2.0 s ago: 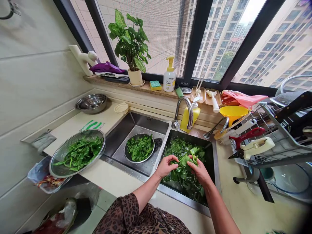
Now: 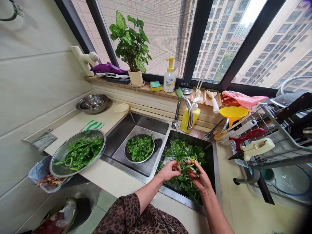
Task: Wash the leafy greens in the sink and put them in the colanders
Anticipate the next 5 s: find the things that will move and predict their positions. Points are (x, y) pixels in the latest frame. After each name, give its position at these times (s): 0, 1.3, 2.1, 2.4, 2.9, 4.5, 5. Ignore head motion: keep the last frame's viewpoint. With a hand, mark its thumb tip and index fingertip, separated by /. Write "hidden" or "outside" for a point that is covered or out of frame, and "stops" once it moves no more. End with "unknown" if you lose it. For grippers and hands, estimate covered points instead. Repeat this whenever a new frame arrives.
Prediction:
bunch of leafy greens: (185, 167) (178, 173) (188, 162) (186, 159) (171, 149) hidden hidden
bunch of leafy greens: hidden hidden hidden hidden hidden (181, 173) (180, 162)
left hand: (182, 175)/(183, 166) (172, 178)/(172, 176) (193, 184)/(190, 154) (188, 171)/(187, 156) (171, 150)/(168, 148) (177, 173)/(175, 170) (176, 164)/(174, 163)
right hand: (195, 162)/(193, 162) (186, 173)/(184, 172) (183, 161)/(181, 157) (181, 163)/(180, 161) (195, 158)/(194, 157) (188, 176)/(185, 175) (182, 169)/(180, 161)

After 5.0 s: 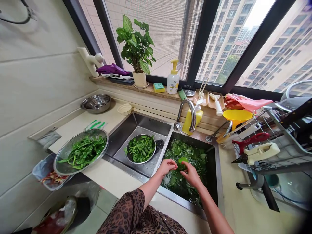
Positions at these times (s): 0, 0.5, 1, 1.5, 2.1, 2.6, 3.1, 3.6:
bunch of leafy greens: (182, 164) (177, 183) (183, 165) (181, 169) (184, 169) (182, 169) (179, 181) (181, 166)
right hand: (184, 171)/(181, 164) (183, 191)/(179, 184) (195, 166)/(193, 162) (187, 164)/(183, 162) (196, 164)/(197, 163) (187, 164)/(188, 163) (184, 181)/(183, 182) (190, 168)/(188, 161)

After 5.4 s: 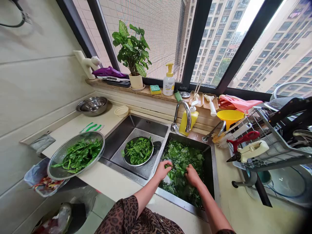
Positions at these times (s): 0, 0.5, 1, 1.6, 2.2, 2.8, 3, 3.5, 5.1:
bunch of leafy greens: (179, 172) (187, 162) (183, 167) (166, 153) (138, 146) (140, 147) (141, 146) (141, 148) (139, 150)
left hand: (171, 168)/(173, 166) (182, 176)/(181, 164) (180, 166)/(179, 160) (161, 149)/(160, 147) (134, 147)/(135, 141) (137, 149)/(139, 151) (134, 151)/(141, 146) (136, 155)/(144, 150) (175, 171)/(174, 174)
right hand: (186, 175)/(184, 174) (190, 163)/(189, 163) (180, 174)/(179, 176) (189, 165)/(189, 162) (189, 169)/(190, 168) (184, 167)/(184, 167) (182, 164)/(183, 164) (177, 175)/(172, 173) (184, 174)/(186, 168)

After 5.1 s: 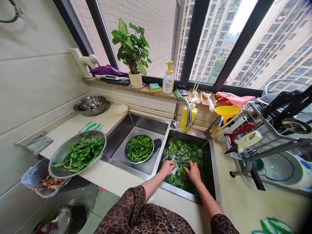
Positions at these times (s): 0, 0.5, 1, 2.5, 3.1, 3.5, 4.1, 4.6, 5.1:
bunch of leafy greens: hidden (181, 167) (174, 164) (175, 161) (173, 167) (169, 157) (169, 165) stops
left hand: (177, 165)/(176, 168) (176, 167)/(177, 168) (177, 164)/(177, 161) (175, 162)/(177, 164) (176, 166)/(171, 168) (176, 166)/(171, 165) (175, 160)/(175, 164) (175, 163)/(173, 164) (176, 164)/(172, 165)
right hand: (185, 168)/(186, 162) (187, 167)/(188, 169) (178, 161)/(179, 162) (179, 162)/(178, 160) (182, 152)/(179, 148) (173, 152)/(173, 149) (187, 155)/(187, 152) (185, 160)/(183, 156) (177, 158)/(177, 155)

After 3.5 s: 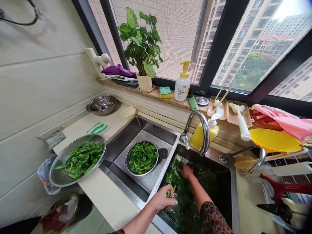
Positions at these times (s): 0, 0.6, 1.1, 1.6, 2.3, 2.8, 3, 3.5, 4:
bunch of leafy greens: (171, 185) (170, 197) (172, 202) (171, 201) (170, 200) (169, 201) (170, 201) (187, 203) (185, 199)
left hand: (178, 204)/(172, 196) (177, 194)/(178, 197) (177, 197)/(175, 196) (178, 202)/(173, 198) (179, 196)/(178, 193) (176, 198)/(176, 197) (177, 197)/(177, 193) (189, 214)/(189, 202) (179, 192)/(180, 191)
right hand: (179, 170)/(179, 166) (195, 190)/(196, 184) (192, 189)/(190, 183) (182, 181)/(183, 177) (192, 198)/(189, 187) (182, 198)/(183, 197) (200, 201)/(199, 200) (202, 207)/(196, 200) (202, 206)/(202, 197)

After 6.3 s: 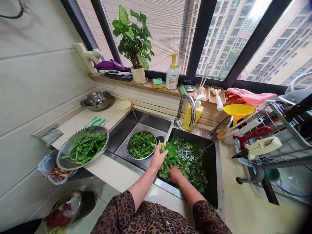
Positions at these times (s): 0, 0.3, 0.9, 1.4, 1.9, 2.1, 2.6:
bunch of leafy greens: (168, 155) (165, 161) (182, 167) (181, 161) (170, 162) (167, 161) (167, 163)
left hand: (168, 150)/(166, 146) (170, 154)/(166, 155) (182, 165)/(181, 161) (178, 159)/(177, 155) (175, 155)/(173, 156) (170, 150)/(168, 150) (175, 159)/(171, 154)
right hand: (170, 180)/(167, 173) (178, 172)/(180, 172) (189, 161)/(185, 157) (195, 161)/(194, 152) (192, 158)/(193, 154) (178, 160)/(177, 158) (179, 176)/(181, 175)

